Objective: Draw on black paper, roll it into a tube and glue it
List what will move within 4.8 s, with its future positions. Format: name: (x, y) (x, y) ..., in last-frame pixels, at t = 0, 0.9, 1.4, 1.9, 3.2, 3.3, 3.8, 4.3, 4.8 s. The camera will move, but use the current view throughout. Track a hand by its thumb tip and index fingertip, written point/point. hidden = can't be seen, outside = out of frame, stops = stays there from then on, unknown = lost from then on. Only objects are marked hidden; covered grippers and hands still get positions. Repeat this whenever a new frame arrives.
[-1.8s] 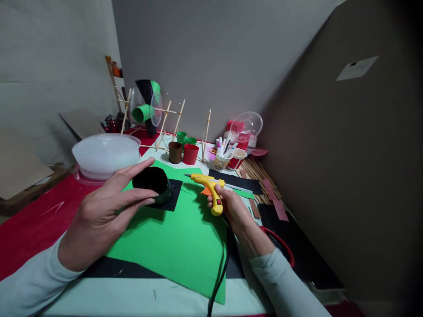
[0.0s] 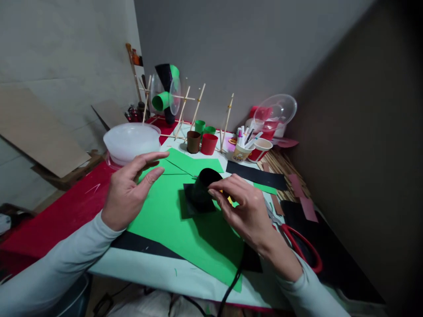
black paper tube with square base: (204, 190) (240, 150) (226, 163) (219, 168) (214, 172) (216, 165) (205, 164) (197, 165) (200, 167)
left hand: (167, 167)/(168, 156) (227, 169)/(219, 172) (209, 169)/(208, 170) (206, 169)/(202, 168) (195, 151)/(189, 150) (189, 152)/(188, 150) (215, 180)/(212, 172) (205, 176)/(200, 174) (208, 177)/(211, 172)
right hand: (212, 190)/(208, 194) (254, 152)/(245, 154) (275, 155)/(265, 146) (251, 160)/(243, 158) (241, 167)/(230, 166) (244, 166)/(233, 164) (231, 179)/(222, 167) (225, 186)/(218, 168) (232, 178)/(219, 166)

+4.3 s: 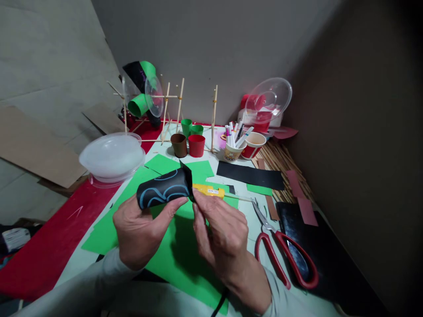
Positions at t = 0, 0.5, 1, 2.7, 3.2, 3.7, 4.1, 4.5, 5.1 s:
black paper tube with square base: (166, 188) (169, 190) (171, 196) (180, 193) (182, 199) (183, 194) (182, 200) (181, 195) (160, 216)
left hand: (180, 196)/(174, 195) (182, 198)/(182, 195) (184, 208)/(189, 206) (196, 205)/(167, 157) (197, 207)/(173, 162) (196, 204)/(166, 152) (203, 215)/(166, 155) (164, 174)/(171, 170) (147, 197)/(144, 206)
right hand: (198, 210)/(185, 193) (205, 201)/(192, 185) unknown

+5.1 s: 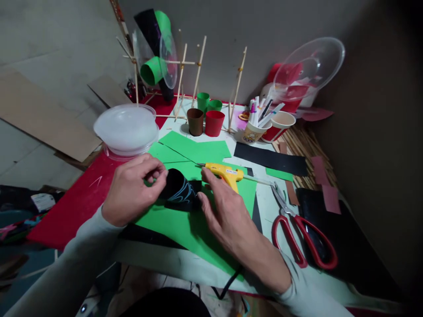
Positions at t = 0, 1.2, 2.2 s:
left hand: (168, 171)/(165, 180) (171, 185)/(178, 169) (180, 194)/(186, 166)
right hand: (199, 194)/(197, 169) (196, 196)/(185, 188) (189, 202)/(184, 199)

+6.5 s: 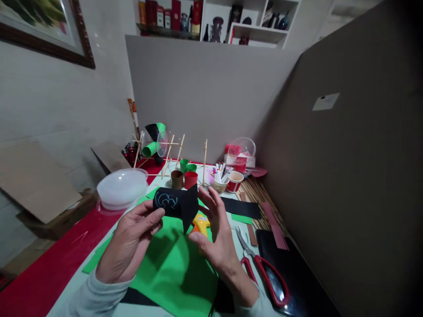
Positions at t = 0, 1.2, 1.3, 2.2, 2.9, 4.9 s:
black paper tube with square base: (174, 203) (198, 210) (198, 211) (174, 224) (174, 221) hidden
red-handled scissors: (258, 269) (258, 269) (258, 269) (258, 269) (248, 265) (205, 236)
right hand: (190, 232)/(209, 187) (223, 203)/(204, 188) (225, 200)/(201, 190) (199, 214)/(181, 228) (250, 263)/(248, 260) (191, 243)/(196, 231)

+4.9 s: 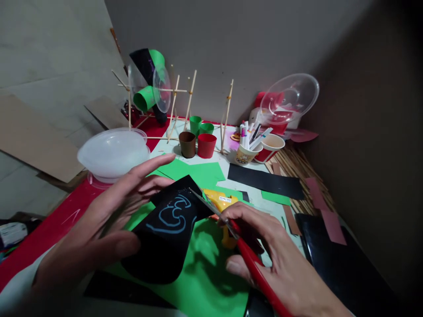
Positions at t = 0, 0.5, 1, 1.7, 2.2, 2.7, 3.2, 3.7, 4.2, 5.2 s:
black paper tube with square base: hidden hidden (155, 219) (178, 208) (176, 204) (176, 205) (175, 206) (170, 209) (172, 217) (162, 228)
red-handled scissors: (243, 247) (249, 254) (255, 252) (244, 250) (247, 249) (248, 251) (250, 256) (250, 264) (253, 267) (245, 264)
right hand: (219, 255)/(225, 233) (223, 256)/(233, 242) (228, 254)/(233, 247) (219, 241)/(225, 232) (219, 238)/(228, 231) (220, 236)/(228, 239) (223, 234)/(227, 242) (217, 243)/(229, 244) (218, 241)/(232, 248) (218, 246)/(231, 257)

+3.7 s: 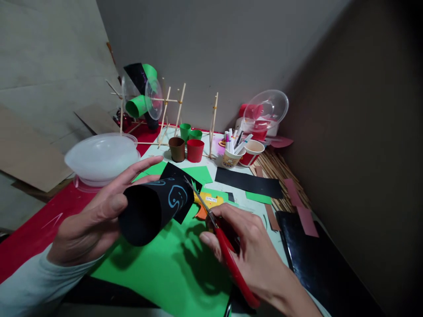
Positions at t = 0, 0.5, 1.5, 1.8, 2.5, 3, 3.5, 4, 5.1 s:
black paper tube with square base: (158, 205) (159, 212) (149, 220) (149, 228) (146, 237) (167, 199) (152, 204) (143, 202) (138, 194)
red-handled scissors: (223, 242) (226, 244) (223, 245) (221, 246) (221, 252) (225, 243) (220, 245) (223, 241) (222, 230)
left hand: (125, 191)/(149, 161) (127, 198)/(154, 166) (116, 199)/(154, 161) (132, 208)/(160, 166) (134, 217)/(166, 171) (145, 205)/(161, 163) (139, 196)/(151, 153) (120, 178)/(144, 153) (120, 164)/(143, 153)
right hand: (200, 233)/(211, 235) (201, 232)/(214, 238) (202, 237)/(213, 247) (199, 242)/(210, 246) (199, 241)/(213, 256) (206, 223)/(210, 236) (195, 234)/(210, 237) (192, 246)/(210, 242) (217, 224)/(214, 218)

